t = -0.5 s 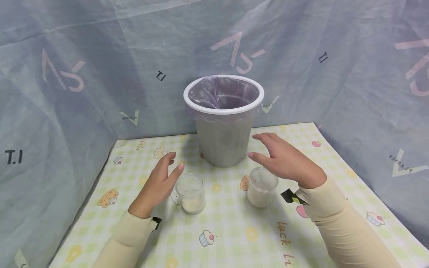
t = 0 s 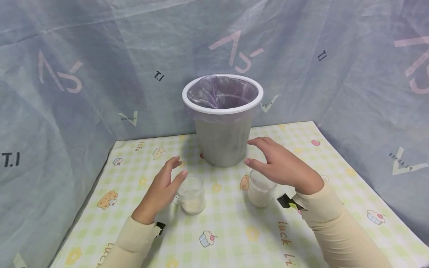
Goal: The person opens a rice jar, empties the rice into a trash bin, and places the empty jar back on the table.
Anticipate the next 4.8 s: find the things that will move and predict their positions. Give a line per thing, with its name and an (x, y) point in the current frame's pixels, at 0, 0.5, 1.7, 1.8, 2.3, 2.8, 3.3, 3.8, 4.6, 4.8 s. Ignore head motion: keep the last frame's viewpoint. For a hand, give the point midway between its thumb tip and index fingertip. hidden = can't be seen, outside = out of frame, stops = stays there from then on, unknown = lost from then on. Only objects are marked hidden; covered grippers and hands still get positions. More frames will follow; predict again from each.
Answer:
clear plastic rice jar: (192, 197) (192, 197) (192, 197) (192, 197) (192, 194) (193, 195) (192, 193) (195, 184) (202, 173) (204, 174)
clear round jar lid: (190, 185) (190, 185) (190, 185) (190, 185) (190, 183) (190, 183) (190, 183) (194, 174) (202, 163) (205, 164)
left hand: (182, 164) (190, 169) (195, 178) (195, 179) (194, 182) (194, 188) (196, 185) (200, 176) (207, 165) (209, 167)
right hand: (247, 152) (244, 159) (240, 165) (239, 166) (238, 168) (238, 169) (237, 168) (234, 166) (233, 162) (232, 162)

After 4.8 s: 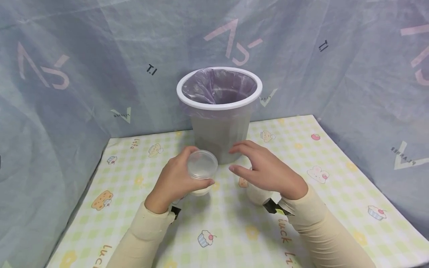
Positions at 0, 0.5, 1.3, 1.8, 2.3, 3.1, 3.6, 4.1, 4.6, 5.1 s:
clear plastic rice jar: (201, 174) (205, 177) (212, 181) (216, 181) (219, 173) (220, 168) (219, 168) (220, 170) stops
clear round jar lid: (202, 164) (206, 166) (215, 172) (219, 171) (224, 165) (224, 159) (223, 159) (225, 161) (229, 163) (229, 163)
left hand: (206, 166) (207, 163) (213, 167) (217, 168) (219, 167) (221, 172) (218, 170) stops
right hand: (230, 161) (223, 164) (213, 174) (213, 173) (220, 166) (221, 163) (220, 162) stops

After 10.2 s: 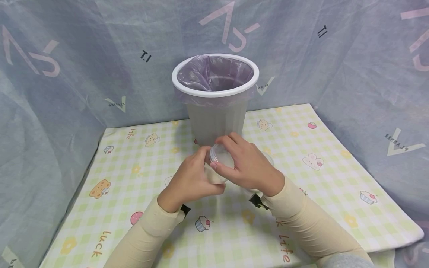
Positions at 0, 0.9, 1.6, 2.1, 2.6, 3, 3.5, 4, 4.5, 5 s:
left hand: (220, 169) (214, 166) (217, 166) (215, 166) (214, 169) (214, 172) (210, 166) stops

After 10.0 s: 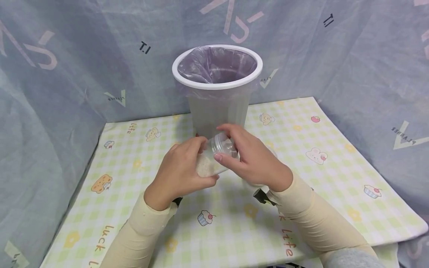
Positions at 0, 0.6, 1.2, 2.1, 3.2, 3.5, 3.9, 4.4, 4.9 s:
clear plastic rice jar: (210, 157) (207, 154) (192, 144) (189, 154) (188, 155) (191, 155) (192, 158) stops
clear round jar lid: (225, 146) (230, 144) (233, 141) hidden (215, 189) (218, 190) stops
left hand: (211, 162) (207, 159) (194, 147) (188, 157) (188, 159) (190, 159) stops
right hand: (218, 142) (220, 140) (223, 138) (210, 169) (209, 190) (210, 193) stops

